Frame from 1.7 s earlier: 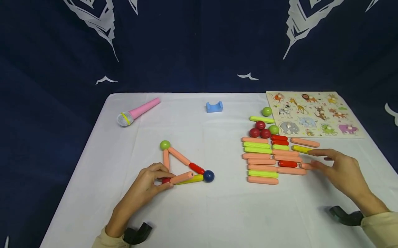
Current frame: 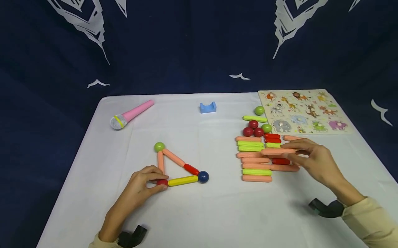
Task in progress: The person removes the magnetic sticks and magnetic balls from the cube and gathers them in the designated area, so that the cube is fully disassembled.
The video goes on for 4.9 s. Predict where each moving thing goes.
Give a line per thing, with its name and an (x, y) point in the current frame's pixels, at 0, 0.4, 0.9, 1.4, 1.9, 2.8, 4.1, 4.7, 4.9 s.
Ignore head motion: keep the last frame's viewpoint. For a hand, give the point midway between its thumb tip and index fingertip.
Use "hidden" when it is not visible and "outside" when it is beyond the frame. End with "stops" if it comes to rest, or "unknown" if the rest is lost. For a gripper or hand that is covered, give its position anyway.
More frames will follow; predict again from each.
long peach magnetic stick: (279, 151) (309, 151) (305, 151) stops
dark blue magnetic ball: (203, 177) (203, 177) (203, 177) (203, 177) (202, 175) (229, 173) (241, 125) stops
right hand: (287, 151) (318, 151) (314, 151) (223, 175) (201, 177) (229, 175) (214, 141) (190, 165) (192, 166)

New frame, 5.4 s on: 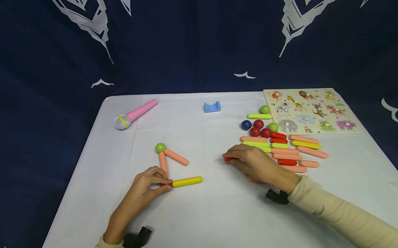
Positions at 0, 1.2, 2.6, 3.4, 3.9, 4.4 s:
short red magnetic stick: (228, 159) (308, 136) (314, 138) stops
long yellow magnetic stick: (187, 182) (187, 182) (204, 186) (302, 153) (315, 156) (315, 157)
right hand: (232, 161) (309, 132) (208, 186) (303, 155) (314, 156) (263, 153)

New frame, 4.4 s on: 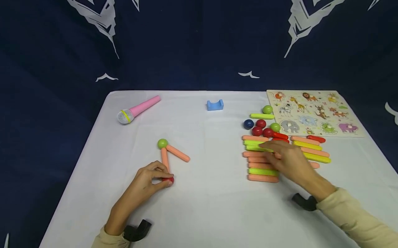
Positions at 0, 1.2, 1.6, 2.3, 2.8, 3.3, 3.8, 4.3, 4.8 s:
long peach magnetic stick: (178, 153) (178, 154) (218, 165) (294, 172) (292, 175) (299, 177) stops
green magnetic ball: (162, 144) (162, 144) (162, 144) (162, 144) (162, 144) (175, 146) (203, 166) (204, 170) (234, 163)
long peach magnetic stick: (165, 160) (165, 160) (165, 160) (165, 160) (165, 160) (172, 163) (186, 173) stops
right hand: (265, 152) (182, 156) (220, 166) (295, 174) (294, 177) (244, 162) (204, 168) (207, 170) (237, 164)

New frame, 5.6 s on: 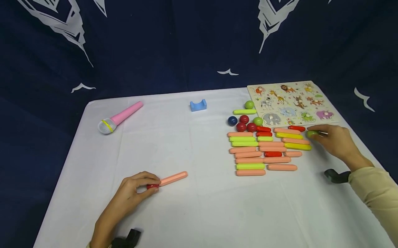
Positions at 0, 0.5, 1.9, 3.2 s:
long peach magnetic stick: (173, 178) (172, 179) (208, 182) (307, 160)
right hand: (314, 133) (297, 127) (215, 181) (312, 160)

